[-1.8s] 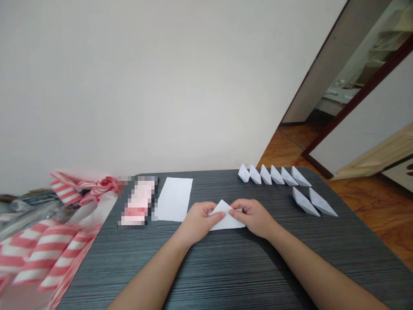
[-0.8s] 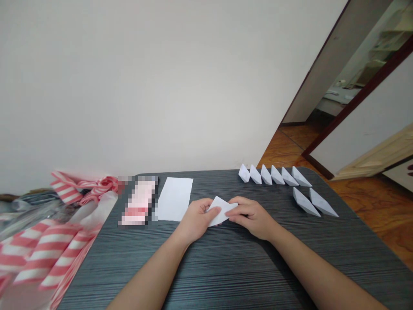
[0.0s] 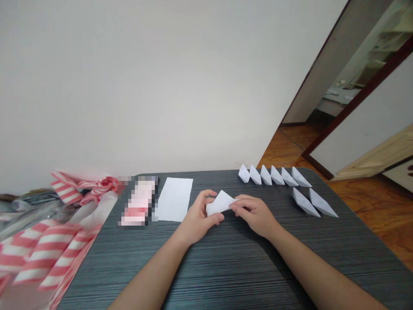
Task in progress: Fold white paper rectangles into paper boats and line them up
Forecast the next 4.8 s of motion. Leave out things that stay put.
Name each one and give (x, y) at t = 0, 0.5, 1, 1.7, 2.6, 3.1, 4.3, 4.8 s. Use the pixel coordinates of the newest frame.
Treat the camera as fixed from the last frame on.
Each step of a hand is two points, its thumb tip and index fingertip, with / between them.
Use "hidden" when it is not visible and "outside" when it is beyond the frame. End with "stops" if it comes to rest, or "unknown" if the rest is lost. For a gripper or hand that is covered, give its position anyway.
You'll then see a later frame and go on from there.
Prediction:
left hand: (223, 215)/(218, 197) (222, 211)/(225, 213) (219, 205)/(218, 202) (224, 212)/(223, 206) (221, 209)/(221, 210) (221, 210)/(222, 209) (224, 214)/(222, 206) (222, 211)/(219, 202)
right hand: (234, 207)/(232, 214) (235, 206)/(234, 215) (235, 204)/(231, 200) (233, 207)/(228, 200) (230, 211)/(230, 215) (229, 212)/(230, 217) (227, 213)/(229, 220) (229, 210)/(232, 217)

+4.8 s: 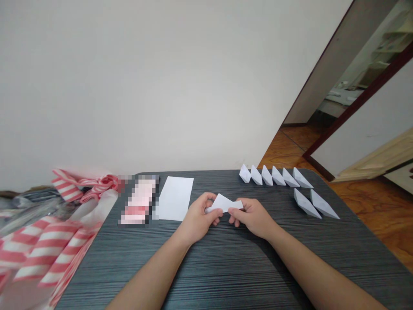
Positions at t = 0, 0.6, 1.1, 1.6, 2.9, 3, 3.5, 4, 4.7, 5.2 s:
white folded paper: (223, 203) (226, 199) (225, 205) (222, 204) (218, 204) (218, 204) (220, 206) (221, 207) (220, 209) (220, 215)
left hand: (223, 211)/(220, 202) (219, 204)/(215, 200) (222, 208)/(220, 204) (218, 204)/(218, 204) (221, 207)/(222, 212) (221, 206)/(223, 212) (223, 208)/(226, 214) (224, 211)/(225, 219) (223, 210)/(224, 212) (224, 211)/(224, 214)
right hand: (230, 210)/(232, 217) (233, 205)/(236, 213) (230, 212)/(231, 213) (234, 208)/(237, 201) (236, 208)/(231, 204) (235, 209)/(229, 203) (233, 209)/(229, 208) (234, 206)/(235, 215) (232, 208)/(229, 200) (232, 210)/(234, 218)

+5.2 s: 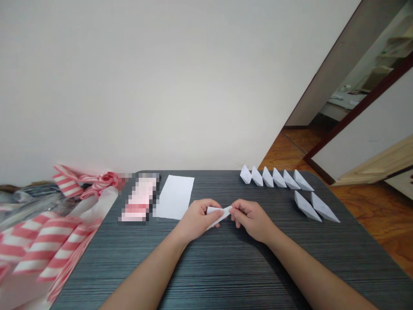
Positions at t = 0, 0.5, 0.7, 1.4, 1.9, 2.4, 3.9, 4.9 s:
white folded paper: (219, 214) (218, 217) (216, 219) (216, 219) (218, 217) (218, 217) (222, 203) (224, 203)
left hand: (223, 211)/(223, 214) (224, 210)/(225, 214) (223, 210)/(225, 216) (223, 210)/(225, 215) (224, 210)/(225, 216) (224, 211)/(225, 217) (215, 205)/(220, 201) (215, 203)/(221, 200)
right hand: (232, 210)/(233, 219) (231, 211)/(233, 220) (230, 212)/(229, 215) (233, 212)/(228, 215) (233, 208)/(225, 207) (229, 214)/(229, 223) (241, 199)/(236, 195) (234, 206)/(235, 207)

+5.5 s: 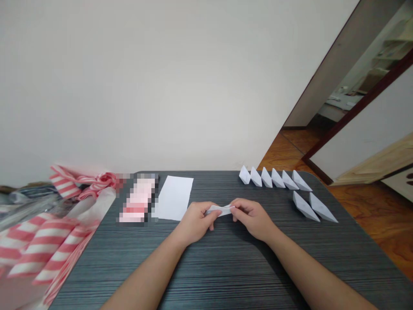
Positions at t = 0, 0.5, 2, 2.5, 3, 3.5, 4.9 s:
left hand: (221, 211)/(222, 218) (222, 212)/(223, 219) (221, 209)/(227, 212) (223, 212)/(225, 205) (221, 209)/(224, 211) stops
right hand: (232, 209)/(234, 218) (233, 208)/(236, 218) (232, 207)/(233, 218) (232, 207)/(233, 217) (230, 210)/(228, 209) (230, 210)/(231, 216) (230, 212)/(226, 212)

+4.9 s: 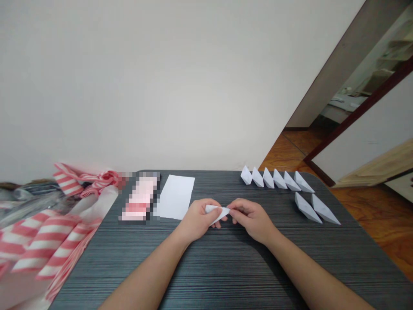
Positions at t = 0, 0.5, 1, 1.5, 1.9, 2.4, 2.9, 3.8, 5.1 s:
left hand: (223, 208)/(224, 213) (223, 210)/(225, 212) (225, 210)/(225, 215) (225, 213)/(226, 218) (225, 212)/(227, 218) (224, 211)/(226, 218) (220, 204)/(222, 210) (221, 206)/(221, 201) (225, 214)/(224, 201)
right hand: (231, 212)/(227, 212) (234, 213)/(226, 217) (233, 215)/(226, 223) (228, 215)/(230, 225) (229, 214)/(230, 222) (230, 215)/(231, 222) (232, 211)/(234, 220) (235, 206)/(234, 210) (230, 210)/(224, 202)

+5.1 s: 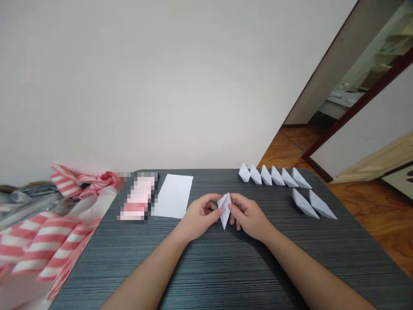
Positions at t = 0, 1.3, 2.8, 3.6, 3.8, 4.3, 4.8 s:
left hand: (224, 212)/(223, 199) (222, 209)/(222, 203) (225, 215)/(222, 220) (226, 219)/(220, 224) (225, 213)/(223, 217) (220, 202)/(222, 214) (218, 201)/(221, 214)
right hand: (229, 207)/(223, 200) (233, 208)/(224, 197) (229, 206)/(231, 215) (230, 206)/(231, 214) (230, 204)/(229, 211) (231, 207)/(236, 220) (232, 205)/(237, 217)

